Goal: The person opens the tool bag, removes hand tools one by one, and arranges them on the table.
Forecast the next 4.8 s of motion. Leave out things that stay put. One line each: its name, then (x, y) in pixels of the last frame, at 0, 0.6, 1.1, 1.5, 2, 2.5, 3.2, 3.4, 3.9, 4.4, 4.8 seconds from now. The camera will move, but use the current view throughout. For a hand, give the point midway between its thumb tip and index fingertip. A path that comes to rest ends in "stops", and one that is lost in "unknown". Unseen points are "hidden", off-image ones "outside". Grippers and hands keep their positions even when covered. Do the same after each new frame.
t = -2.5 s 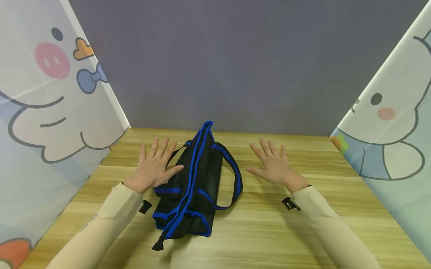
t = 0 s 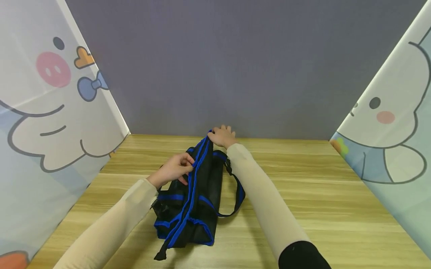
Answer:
right hand: (209, 131) (210, 134) (209, 133) (208, 131) (205, 135) (201, 143) (198, 155) (195, 159) (193, 164) (188, 175) (186, 185)

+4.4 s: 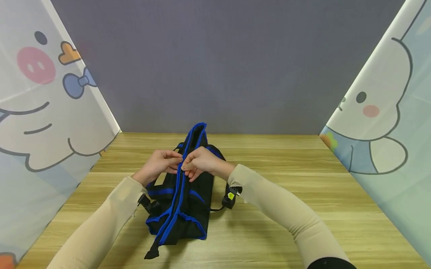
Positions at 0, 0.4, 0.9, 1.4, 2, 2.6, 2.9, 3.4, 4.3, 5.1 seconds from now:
left hand: (179, 161) (178, 160) (178, 161) (179, 161) (178, 161) (179, 161) (178, 161) (178, 160) (169, 187) (148, 200)
right hand: (179, 172) (177, 182) (174, 197) (172, 203) (177, 202) (175, 210) (172, 226) (166, 249) (191, 199) (203, 198)

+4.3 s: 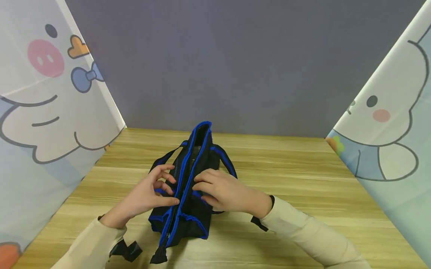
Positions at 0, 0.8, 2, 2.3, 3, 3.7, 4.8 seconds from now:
left hand: (173, 185) (152, 197) (149, 209) (150, 210) (149, 209) (150, 210) (152, 212)
right hand: (194, 198) (206, 197) (222, 221) (222, 223) (220, 218) (207, 179) (204, 161)

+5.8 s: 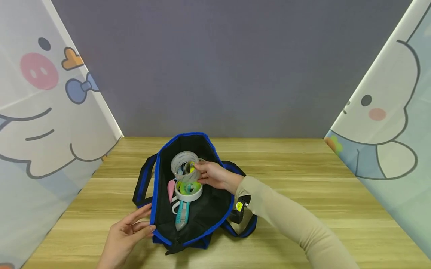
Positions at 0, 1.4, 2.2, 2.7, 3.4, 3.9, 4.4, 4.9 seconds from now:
wide clear tape roll: (186, 167) (207, 160) (234, 148) (248, 146) (254, 151) (251, 158) stops
right hand: (194, 165) (217, 162) (246, 150) (258, 147) (262, 152) (259, 159) (262, 157) (263, 158)

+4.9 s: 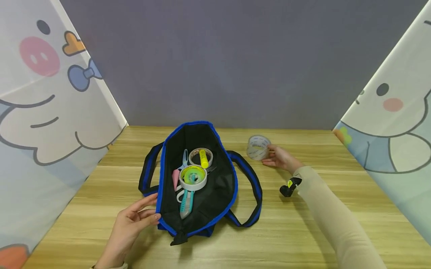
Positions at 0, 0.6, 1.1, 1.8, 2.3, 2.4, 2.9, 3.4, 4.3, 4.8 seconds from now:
right hand: (269, 148) (278, 140) (263, 131) (225, 132) (202, 151) (203, 154) (204, 169) (203, 176) (201, 175) (201, 171)

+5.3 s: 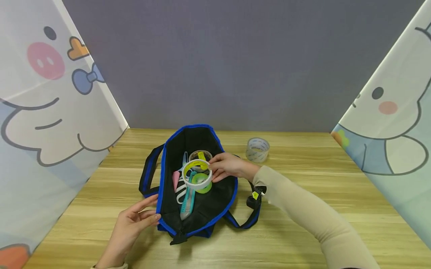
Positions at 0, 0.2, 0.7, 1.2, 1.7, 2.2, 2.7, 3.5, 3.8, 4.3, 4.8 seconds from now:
white tape roll with yellow core: (197, 174) (202, 169) (214, 161) (230, 154) (251, 144) (264, 142) (279, 138) (280, 151) (280, 155) stops
right hand: (207, 168) (212, 163) (226, 156) (243, 150) (264, 143) (277, 140) (293, 139) (293, 153) (293, 156) stops

